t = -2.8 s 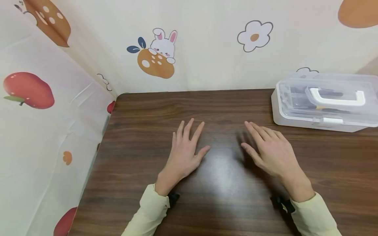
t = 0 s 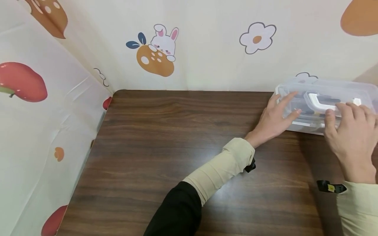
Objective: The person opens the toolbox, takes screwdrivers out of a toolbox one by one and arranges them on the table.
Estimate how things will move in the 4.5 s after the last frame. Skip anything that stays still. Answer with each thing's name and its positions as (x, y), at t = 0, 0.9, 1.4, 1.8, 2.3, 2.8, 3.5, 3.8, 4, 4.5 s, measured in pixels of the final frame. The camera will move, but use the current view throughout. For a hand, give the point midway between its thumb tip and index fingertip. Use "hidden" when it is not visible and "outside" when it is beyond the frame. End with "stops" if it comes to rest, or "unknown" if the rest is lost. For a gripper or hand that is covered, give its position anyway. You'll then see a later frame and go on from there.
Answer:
clear plastic toolbox with white handle: (328, 107) (314, 112) (296, 113) (281, 112) (257, 109) (239, 109) (228, 115) (226, 119) (226, 123) (227, 132)
left hand: (302, 100) (282, 107) (263, 111) (247, 112) (223, 109) (203, 109) (191, 118) (188, 124) (187, 129) (185, 138)
right hand: (340, 108) (317, 116) (298, 117) (280, 117) (254, 114) (234, 115) (222, 124) (220, 129) (220, 134) (221, 145)

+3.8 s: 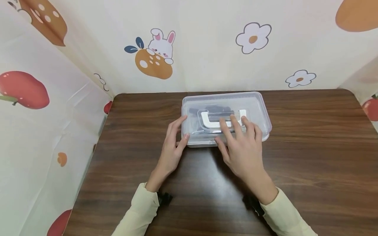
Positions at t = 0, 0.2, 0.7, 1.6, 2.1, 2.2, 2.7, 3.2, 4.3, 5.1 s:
clear plastic toolbox with white handle: (224, 119) (225, 123) (226, 132) stops
left hand: (187, 125) (186, 130) (185, 140) stops
right hand: (219, 129) (219, 134) (221, 145) (238, 167) (224, 162) (225, 163) (224, 162) (227, 161) (230, 170) (271, 166)

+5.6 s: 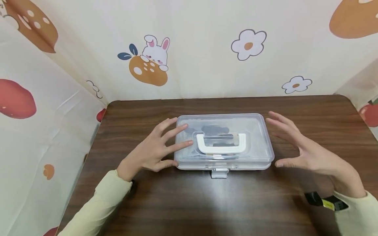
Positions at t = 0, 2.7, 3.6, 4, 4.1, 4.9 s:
left hand: (186, 155) (179, 100) (184, 88) (181, 100) (180, 103) (181, 116)
right hand: (274, 143) (262, 106) (264, 103) (264, 102) (263, 103) (255, 111)

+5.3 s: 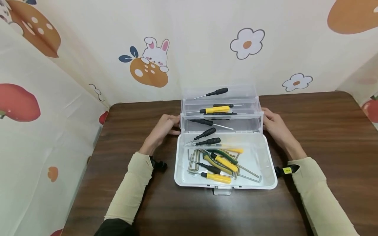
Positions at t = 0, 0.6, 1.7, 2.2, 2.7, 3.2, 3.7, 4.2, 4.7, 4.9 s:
small black screwdriver: (214, 93) (214, 93) (214, 93) (214, 93) (213, 94) (213, 93) (224, 91) (272, 94) (293, 122) (289, 132)
left hand: (182, 119) (175, 107) (182, 107) stops
right hand: (255, 113) (257, 111) (269, 95) (237, 87) (217, 92) (217, 96) (229, 92) (280, 97) (302, 126) (297, 135)

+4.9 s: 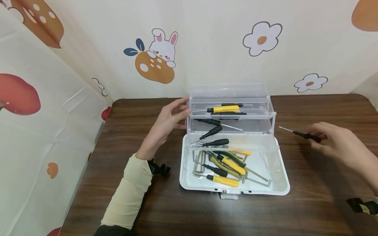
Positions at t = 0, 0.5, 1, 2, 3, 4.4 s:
small black screwdriver: (303, 135) (298, 143) stops
small black screwdriver: (213, 143) (213, 143) (213, 143) (213, 143) (213, 143) (287, 137)
right hand: (310, 139) (304, 146) (304, 141) (244, 138) (218, 146) (299, 144)

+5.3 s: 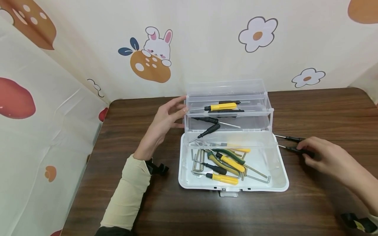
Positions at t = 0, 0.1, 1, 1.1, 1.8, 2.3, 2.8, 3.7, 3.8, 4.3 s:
small black screwdriver: (207, 132) (207, 132) (207, 132) (207, 132) (207, 132) (205, 133) (204, 137) (247, 131) (259, 130) (293, 137)
right hand: (304, 154) (304, 155) (295, 141) (292, 139) (239, 132) (209, 134) (209, 137) (250, 134) (261, 133) (295, 139)

